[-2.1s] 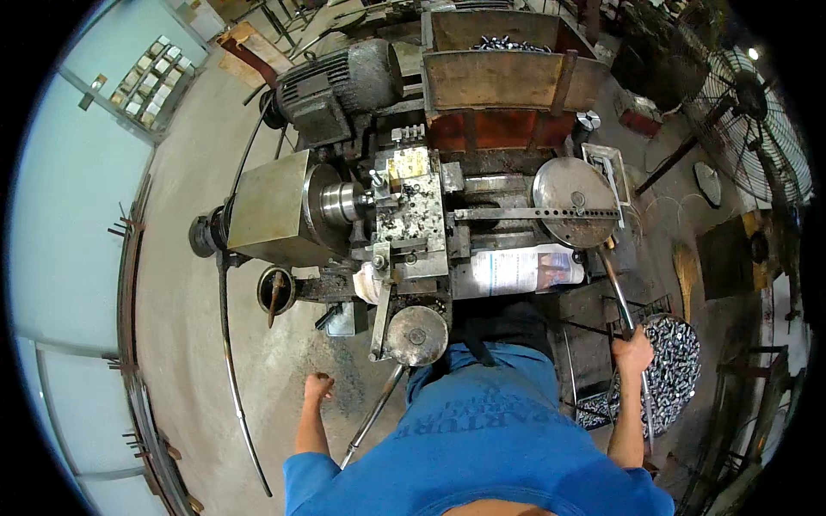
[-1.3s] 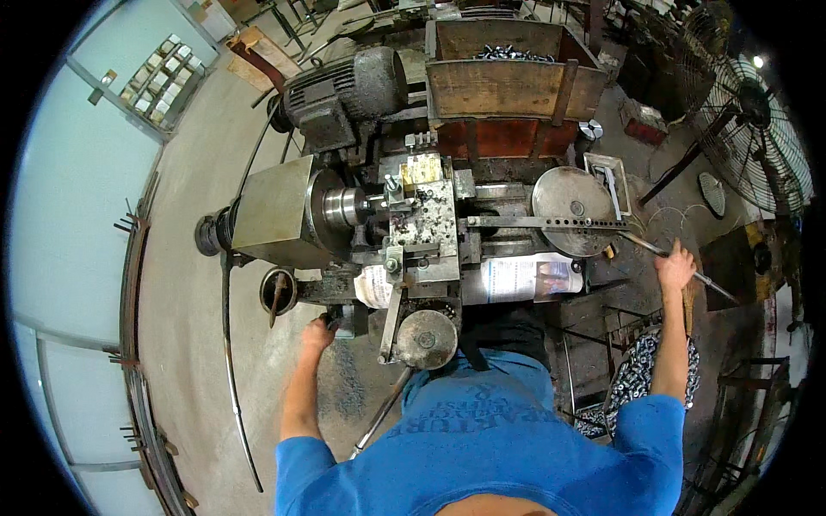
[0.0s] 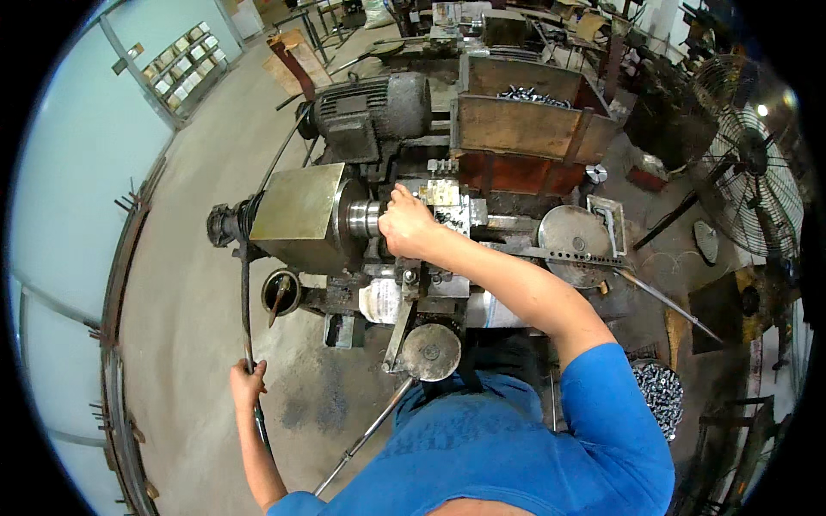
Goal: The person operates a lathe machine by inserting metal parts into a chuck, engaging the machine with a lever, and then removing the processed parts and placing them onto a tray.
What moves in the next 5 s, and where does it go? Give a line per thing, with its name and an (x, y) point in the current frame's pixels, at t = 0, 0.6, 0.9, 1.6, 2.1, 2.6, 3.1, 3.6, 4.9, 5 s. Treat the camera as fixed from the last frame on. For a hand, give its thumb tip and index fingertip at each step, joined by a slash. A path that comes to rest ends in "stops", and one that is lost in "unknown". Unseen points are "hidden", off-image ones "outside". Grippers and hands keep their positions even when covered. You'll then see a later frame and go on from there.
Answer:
long chuck clamping lever: (249, 359) (238, 343) (231, 337) (232, 337) (229, 365) stops
small metal part: hidden hidden hidden (616, 373) (570, 308) (492, 291) (473, 270) (411, 212) hidden hidden
left hand: (263, 363)/(258, 371) (249, 339)/(252, 342) (246, 331)/(247, 333) (248, 333)/(249, 337) (381, 288)/(379, 276) (475, 296)/(473, 325) (444, 292)/(441, 290) (261, 323)/(261, 310) (284, 340)/(276, 336) (309, 343)/(300, 340)
right hand: (396, 238)/(400, 230) (602, 235)/(604, 205) (644, 366)/(645, 366) (614, 377)/(623, 373) (584, 346)/(580, 316) (484, 352)/(474, 318) (463, 327)/(443, 307) (405, 244)/(400, 229) (433, 224)/(425, 212) (446, 228)/(438, 216)

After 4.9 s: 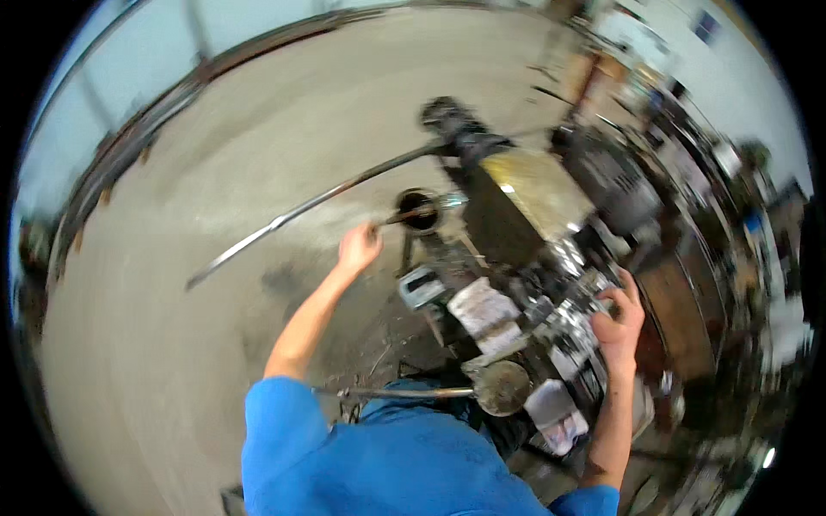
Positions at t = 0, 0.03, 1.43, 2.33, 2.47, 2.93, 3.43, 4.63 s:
steel feed lever: (623, 497) (623, 497) (550, 504) (620, 499) stops
long chuck clamping lever: (307, 206) (307, 206) (307, 206) (307, 206) (307, 206) (310, 206) (343, 226) (350, 191)
left hand: (381, 248)/(376, 238) (393, 271)/(386, 259) (381, 285)/(380, 277) (403, 287)/(398, 276) (404, 287)/(399, 276) (333, 197)/(324, 193) (355, 243)/(346, 234) (362, 210)/(355, 212)
right hand: (604, 315)/(606, 302) (607, 327)/(610, 313) (537, 510)/(544, 513) (623, 467)/(640, 460) (634, 431)/(651, 420) (549, 286)/(552, 278) (571, 293)/(580, 287) (530, 509)/(532, 512)

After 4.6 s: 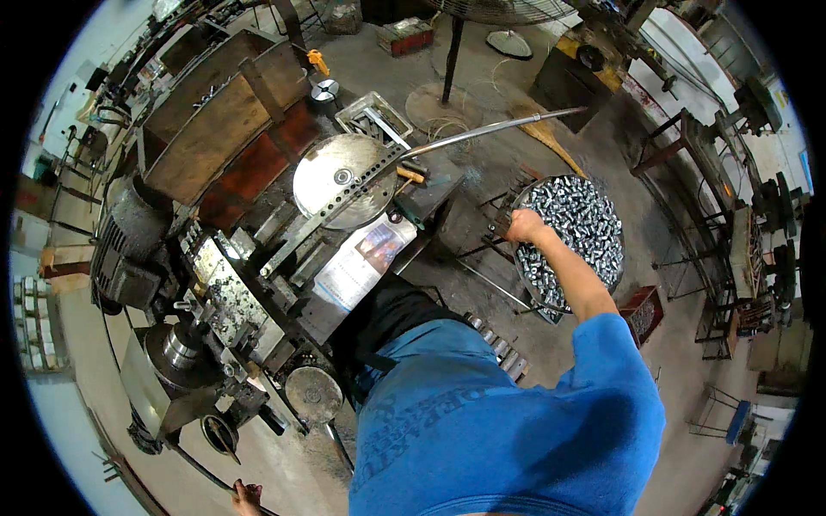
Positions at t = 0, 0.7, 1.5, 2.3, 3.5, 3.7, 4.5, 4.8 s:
steel feed lever: (497, 126) (497, 126) (497, 126) (497, 126) (512, 187) (509, 229) (499, 127) (492, 132)
long chuck clamping lever: (227, 488) (219, 484) (219, 484) outside stops
small metal part: (510, 224) (253, 356) (220, 311) (213, 292) (218, 307) stops
left hand: (236, 479)/(240, 480) (231, 384)/(243, 370) (220, 464)/(205, 460) outside (310, 457)/(304, 457) (314, 455)/(311, 454) (278, 413)/(271, 421) (289, 411)/(286, 419)
right hand: (511, 233)/(516, 225) (309, 388)/(283, 380) (231, 355)/(218, 346) (199, 341)/(195, 328) (517, 199)/(519, 177) (513, 243)/(519, 224) (485, 141)/(486, 117) (437, 169)/(431, 137)

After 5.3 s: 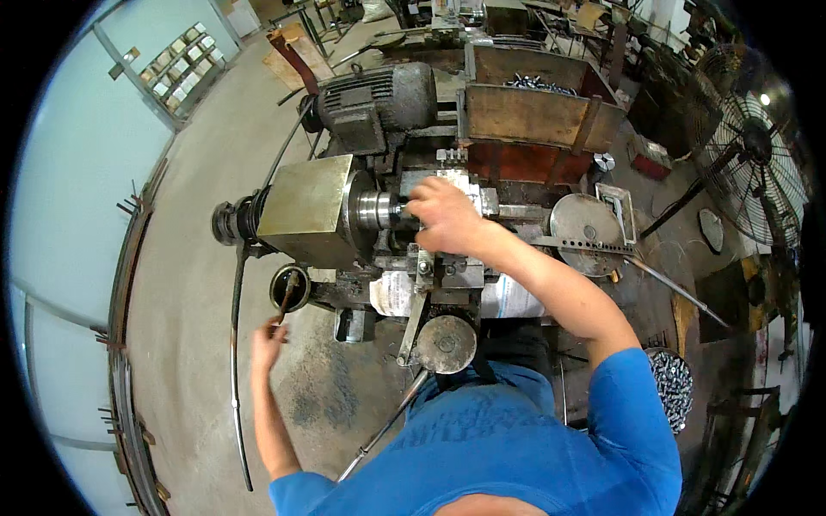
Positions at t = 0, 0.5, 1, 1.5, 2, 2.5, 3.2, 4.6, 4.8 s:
long chuck clamping lever: (234, 355) (257, 359) (257, 336) (246, 331) (243, 333) (249, 338) (250, 331) (246, 387) (246, 387)
small metal part: (405, 209) (382, 212) (497, 98) hidden hidden hidden hidden hidden hidden
small metal part: hidden hidden hidden hidden (633, 360) (646, 347) (638, 339) (422, 282) (404, 252)
left hand: (282, 329)/(279, 320) (270, 367)/(264, 381) (271, 345)/(267, 344) (257, 332)/(259, 333) (252, 334)/(255, 335) (256, 337)/(259, 336) (256, 332)/(257, 337) (428, 286)/(421, 294) (359, 302)/(353, 287)
right hand: (430, 231)/(422, 212) (403, 235)/(401, 227) (508, 122)/(511, 108) (675, 316)/(678, 310) (632, 358)/(640, 359) (658, 345)/(652, 344) (652, 339)/(646, 336) (455, 323)/(445, 302) (429, 272)/(422, 259)

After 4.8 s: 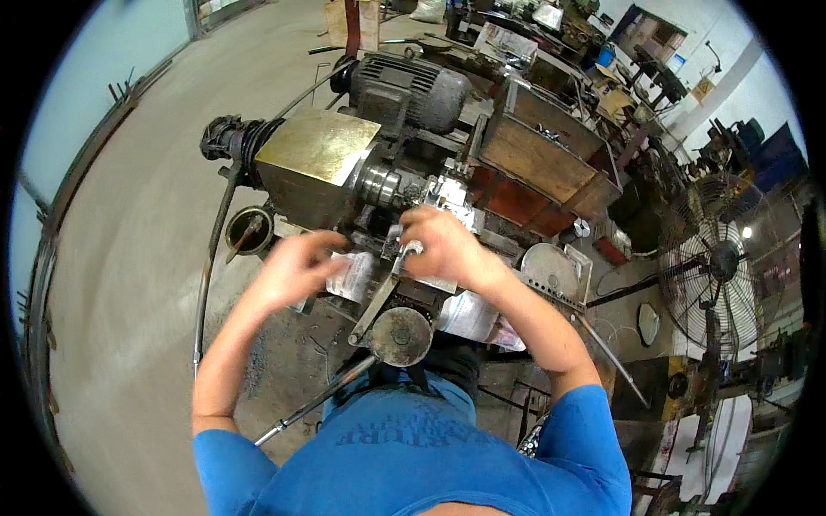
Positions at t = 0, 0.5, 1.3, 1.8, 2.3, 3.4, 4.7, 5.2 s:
long chuck clamping lever: (203, 297) (199, 307) (159, 266) (160, 278) (160, 278) (160, 278) (198, 281) (190, 266)
small metal part: (398, 232) (400, 190) (409, 194) (409, 194) (409, 194) (409, 194) (393, 192) (591, 131)
left hand: (339, 264)/(334, 248) (205, 325)/(194, 309) (173, 277)/(168, 266) (280, 298)/(277, 290) (268, 291)/(260, 278) (281, 291)/(272, 278) (213, 292)/(198, 298) (208, 274)/(207, 276)
right hand: (416, 260)/(411, 246) (404, 215)/(406, 204) (418, 202)/(418, 191) (574, 310)/(576, 303) (590, 370)/(599, 364) (592, 367)/(602, 361) (394, 215)/(397, 211) (557, 204)/(569, 170)

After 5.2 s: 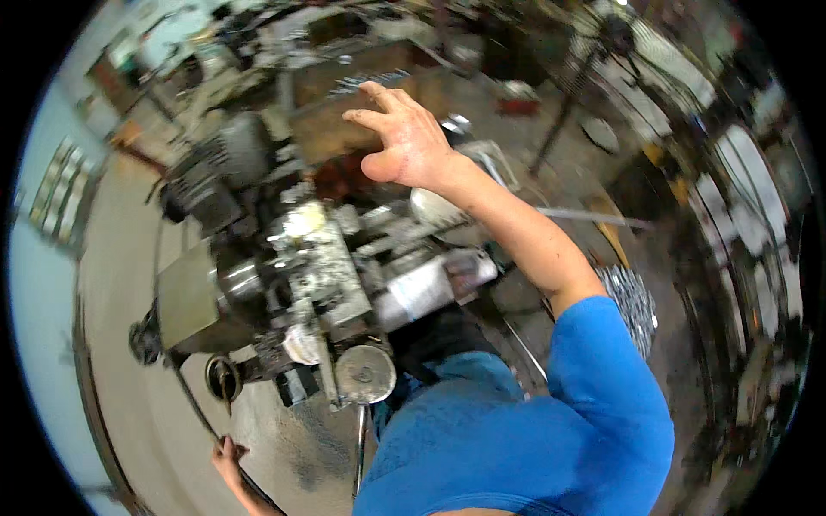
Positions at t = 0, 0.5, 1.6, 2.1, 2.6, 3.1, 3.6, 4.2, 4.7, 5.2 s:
long chuck clamping lever: (214, 440) hidden hidden hidden (207, 421) (232, 453) (241, 466) (206, 482) (205, 471) (205, 471)
small metal part: hidden hidden (574, 280) (569, 277) (430, 232) (267, 269) (264, 262) (264, 268) stops
right hand: (380, 154)/(361, 114) (580, 292)/(588, 289) (566, 296)/(568, 286) (563, 291)/(567, 286) (449, 265)/(432, 246) (294, 282)/(288, 271) (273, 277)/(276, 259) (273, 266)/(270, 257) (465, 223)/(458, 211) (587, 237)/(591, 231)

